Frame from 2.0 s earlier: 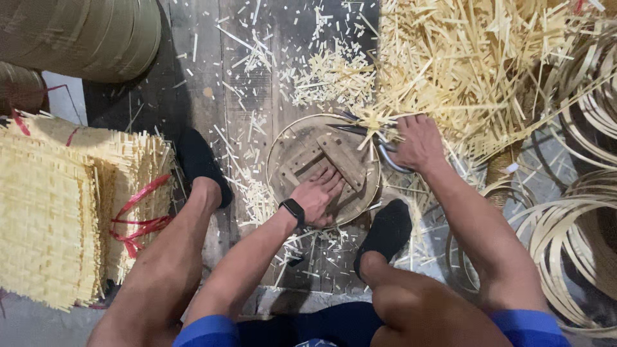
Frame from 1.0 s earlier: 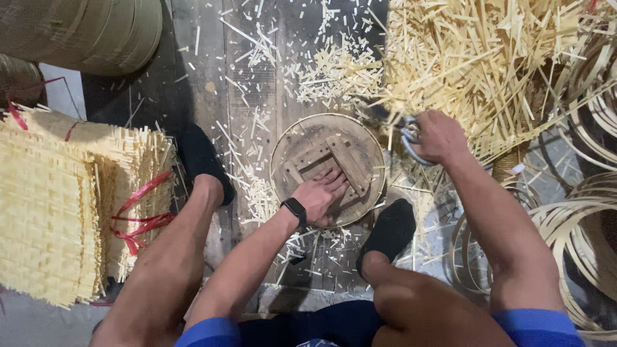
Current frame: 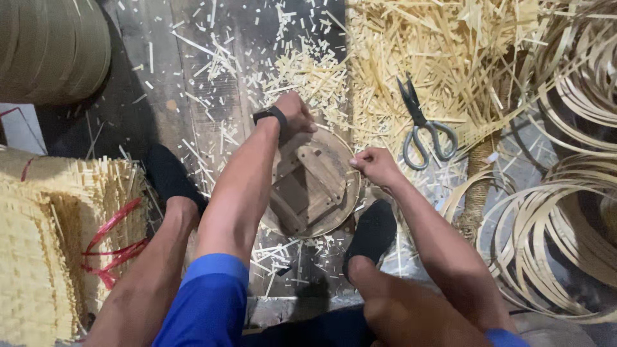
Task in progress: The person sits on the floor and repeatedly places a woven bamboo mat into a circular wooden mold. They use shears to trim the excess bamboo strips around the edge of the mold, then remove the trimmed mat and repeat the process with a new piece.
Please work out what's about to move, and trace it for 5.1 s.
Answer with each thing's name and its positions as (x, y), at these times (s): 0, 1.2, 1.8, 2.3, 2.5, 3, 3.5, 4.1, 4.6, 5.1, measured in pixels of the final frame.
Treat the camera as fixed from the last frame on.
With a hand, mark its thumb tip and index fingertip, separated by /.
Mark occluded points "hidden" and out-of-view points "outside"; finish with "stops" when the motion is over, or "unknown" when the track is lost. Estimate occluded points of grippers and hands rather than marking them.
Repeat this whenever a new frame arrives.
round wooden mold: (307, 180) (297, 165) (292, 171) (303, 180) (351, 202) (365, 204) (293, 167) stops
round woven bamboo tray: (307, 180) (299, 161) (296, 164) (295, 147) (262, 138) outside hidden hidden hidden hidden
square woven bamboo mat: (24, 265) (24, 265) (24, 265) (24, 265) (24, 265) (24, 265) (24, 265) outside outside outside
left hand: (313, 129)/(309, 121) (285, 215)/(284, 214) (290, 211)/(290, 218) (279, 225)/(257, 201) (213, 184)/(224, 177) (253, 106)/(243, 101) (52, 231)/outside (50, 277)/(9, 277) outside (194, 225)/(147, 192)
right hand: (349, 162)/(354, 163) (357, 177)/(359, 172) (345, 175)/(355, 162) (309, 187)/(305, 167) (389, 188)/(366, 169) (401, 197)/(381, 182) (358, 174)/(344, 160) (335, 195)/(329, 205) (340, 195)/(334, 201) (374, 173)/(365, 179)

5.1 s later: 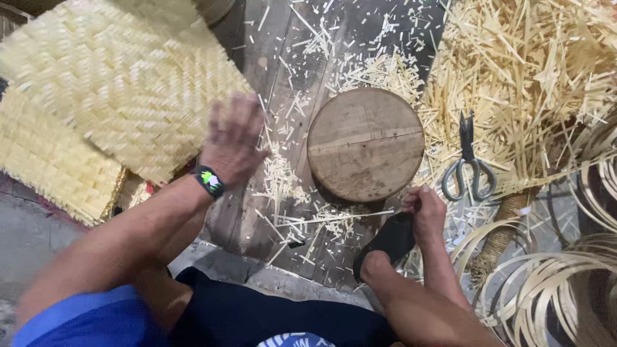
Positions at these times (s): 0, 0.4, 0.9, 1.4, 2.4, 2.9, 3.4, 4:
square woven bamboo mat: (125, 82) (126, 75) (275, 131) (374, 157) (402, 175) (374, 151) (356, 149) (360, 150)
left hand: (271, 155)/(258, 106) (194, 139)/(188, 98) (292, 183)/(323, 164) (346, 191)/(348, 170) (364, 215)/(370, 208) (319, 148)/(300, 151) (307, 146)/(296, 133) (348, 130)/(324, 87)
right hand: (426, 186)/(413, 190) (403, 195)/(395, 201) (434, 185)/(414, 185) (417, 174)/(423, 178) (358, 188)/(368, 167) (368, 184)/(380, 159) outside outside

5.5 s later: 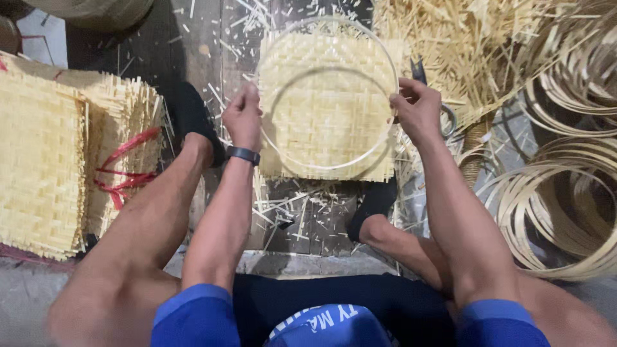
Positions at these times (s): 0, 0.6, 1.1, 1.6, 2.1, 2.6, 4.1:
square woven bamboo mat: (330, 106) (330, 106) (330, 106) (330, 106) (337, 95) (334, 96) (328, 105)
thin bamboo hoop: (328, 93) (329, 107) (331, 104) (332, 102) (341, 93) (336, 81) (334, 98)
left hand: (251, 85)/(257, 86) (272, 117)/(267, 110) (275, 115)/(269, 110) (273, 113)/(267, 104) (339, 48)/(336, 38) (336, 41)/(332, 46) (274, 78)/(273, 97)
right hand: (392, 97)/(397, 83) (389, 111)/(394, 104) (388, 109)/(392, 107) (388, 110)/(391, 108) (308, 166)/(312, 129) (345, 65)/(351, 42) (291, 43)/(320, 61)

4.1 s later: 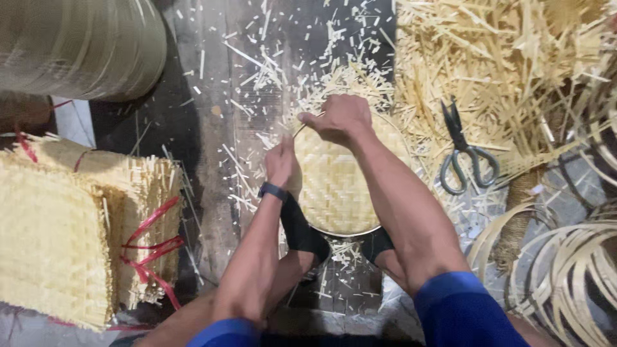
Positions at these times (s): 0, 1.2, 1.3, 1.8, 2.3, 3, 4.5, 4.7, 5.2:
large metal shears: (461, 147) (461, 147) (461, 147) (461, 147) (461, 147) (461, 147) (406, 172) (406, 166) (412, 159)
round wooden mold: hidden hidden hidden (348, 165) (336, 169) (337, 191) (334, 175) stops
square woven bamboo mat: (342, 173) (335, 197) (335, 197) (337, 160) (329, 185) (338, 206) (341, 183) stops
thin bamboo hoop: (347, 173) (334, 205) (334, 205) (336, 164) (327, 185) (338, 206) (342, 184) stops
left hand: (287, 135)/(288, 149) (265, 163)/(259, 161) (272, 159)/(270, 164) (260, 143)/(277, 139) (270, 156)/(271, 152) (324, 195)/(307, 164) (368, 193)/(358, 148) (368, 195)/(358, 148) (356, 207)/(371, 166)
right hand: (297, 118)/(331, 127) (451, 193)/(471, 192) (426, 199)/(432, 186) (432, 141)/(411, 135) (405, 153)/(396, 148) (353, 192)/(356, 159) (408, 188)/(422, 168) (409, 181)/(425, 173) (416, 174)/(430, 163)

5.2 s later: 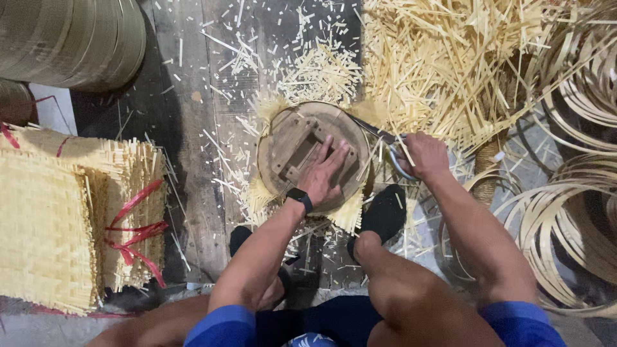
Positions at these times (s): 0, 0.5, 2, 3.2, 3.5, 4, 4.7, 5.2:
large metal shears: (389, 139) (394, 134) (361, 135) (382, 138) (382, 147) (377, 143) (362, 133) (376, 146)
left hand: (337, 189)/(348, 146) (345, 157)/(305, 142) (346, 161)/(300, 140) (327, 201)/(329, 153) (317, 205)/(325, 160) (341, 183)/(312, 151) (333, 200)/(323, 157) (333, 199)/(323, 158)
right hand: (394, 154)/(407, 143) (391, 148)/(410, 143) (379, 148)/(386, 127) (394, 149)/(403, 140) (389, 145)/(401, 137) (388, 155)/(399, 145) (379, 152)/(394, 131) (392, 170)/(401, 156)

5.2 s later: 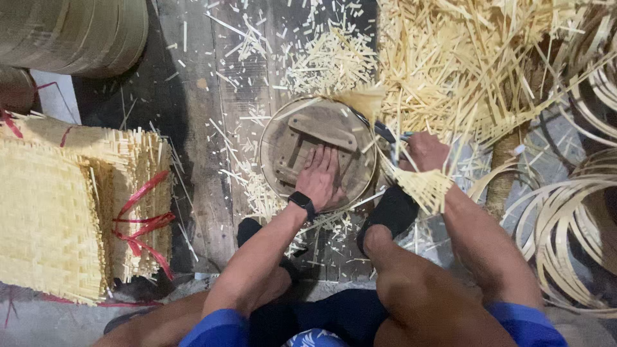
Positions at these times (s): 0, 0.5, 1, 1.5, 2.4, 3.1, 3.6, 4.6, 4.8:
large metal shears: (388, 135) (393, 128) (394, 124) (414, 99) (461, 98) (424, 126) stops
round wooden mold: (319, 153) (322, 154) (321, 156) (319, 158) (317, 162) (320, 166) (320, 161) (321, 145) (324, 148)
square woven bamboo mat: (319, 153) (322, 154) (321, 156) (319, 158) (317, 162) (320, 166) (320, 161) (321, 145) (324, 148)
thin bamboo hoop: (319, 153) (322, 154) (321, 156) (319, 158) (317, 162) (320, 166) (320, 161) (321, 145) (324, 148)
left hand: (341, 190)/(332, 147) (335, 198)/(337, 154) (322, 199)/(339, 161) (316, 200)/(335, 168) (327, 193)/(333, 171) (334, 110)/(332, 104) (286, 119)/(279, 127) (298, 194)/(291, 196) (299, 189)/(294, 193)
right hand: (404, 160)/(413, 145) (410, 137)/(422, 133) (406, 138)/(425, 131) (425, 114)/(431, 114) (468, 103)/(487, 103) (370, 156)/(373, 157) (373, 170)/(376, 168) (375, 161)/(379, 163) (374, 159)/(384, 149)

